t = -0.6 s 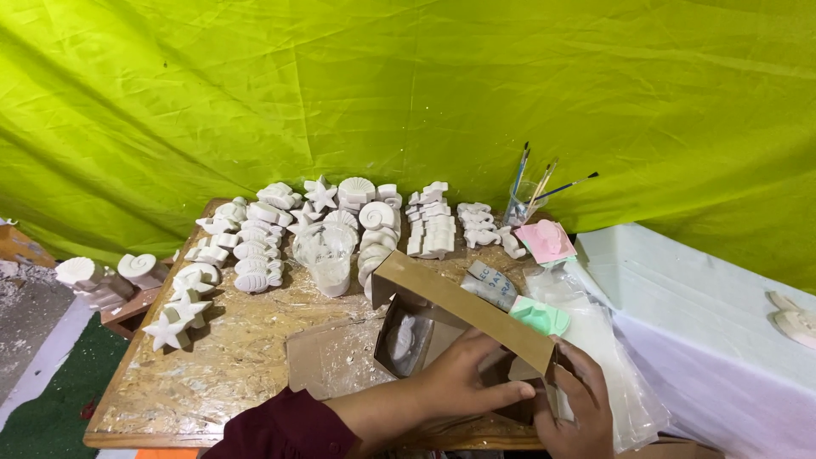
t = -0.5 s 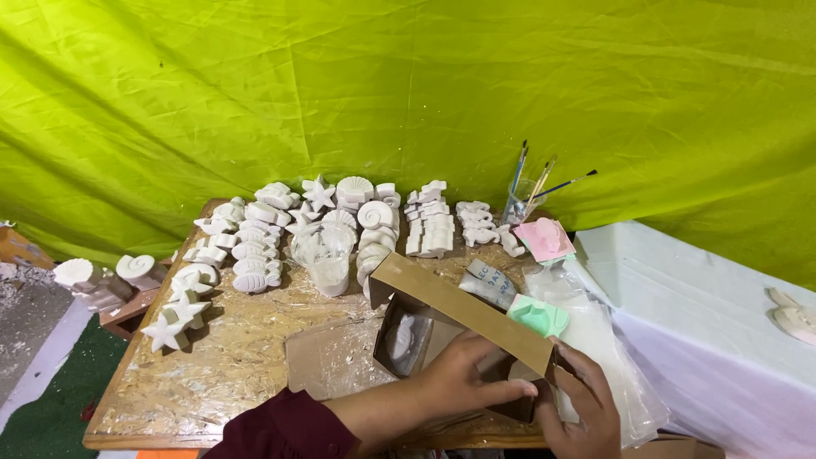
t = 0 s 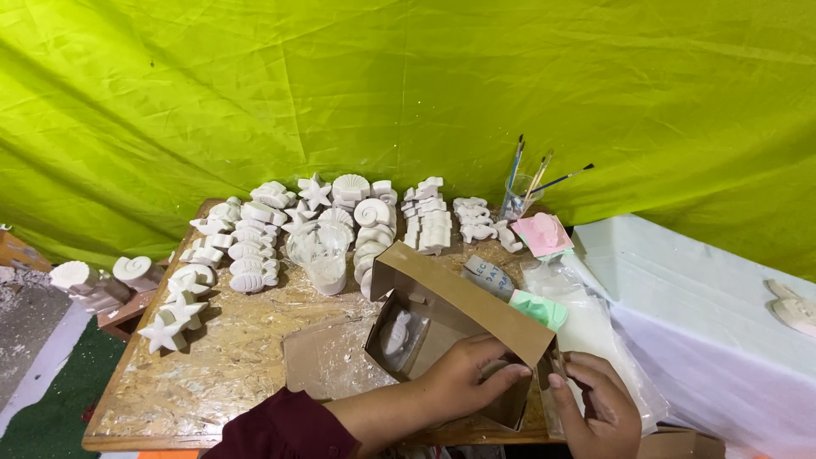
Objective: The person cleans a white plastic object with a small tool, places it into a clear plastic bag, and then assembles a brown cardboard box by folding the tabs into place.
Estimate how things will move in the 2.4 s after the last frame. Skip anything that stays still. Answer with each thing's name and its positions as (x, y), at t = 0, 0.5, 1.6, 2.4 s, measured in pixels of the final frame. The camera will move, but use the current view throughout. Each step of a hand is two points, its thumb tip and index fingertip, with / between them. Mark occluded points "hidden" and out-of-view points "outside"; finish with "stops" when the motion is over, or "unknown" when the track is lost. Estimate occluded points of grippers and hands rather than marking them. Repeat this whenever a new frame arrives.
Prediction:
left hand: (524, 370)/(530, 357) (524, 377)/(530, 356) (527, 381)/(531, 370) (525, 383)/(528, 375)
right hand: (555, 380)/(558, 367) (559, 378)/(557, 374) (552, 379)/(551, 380) (547, 384)/(545, 383)

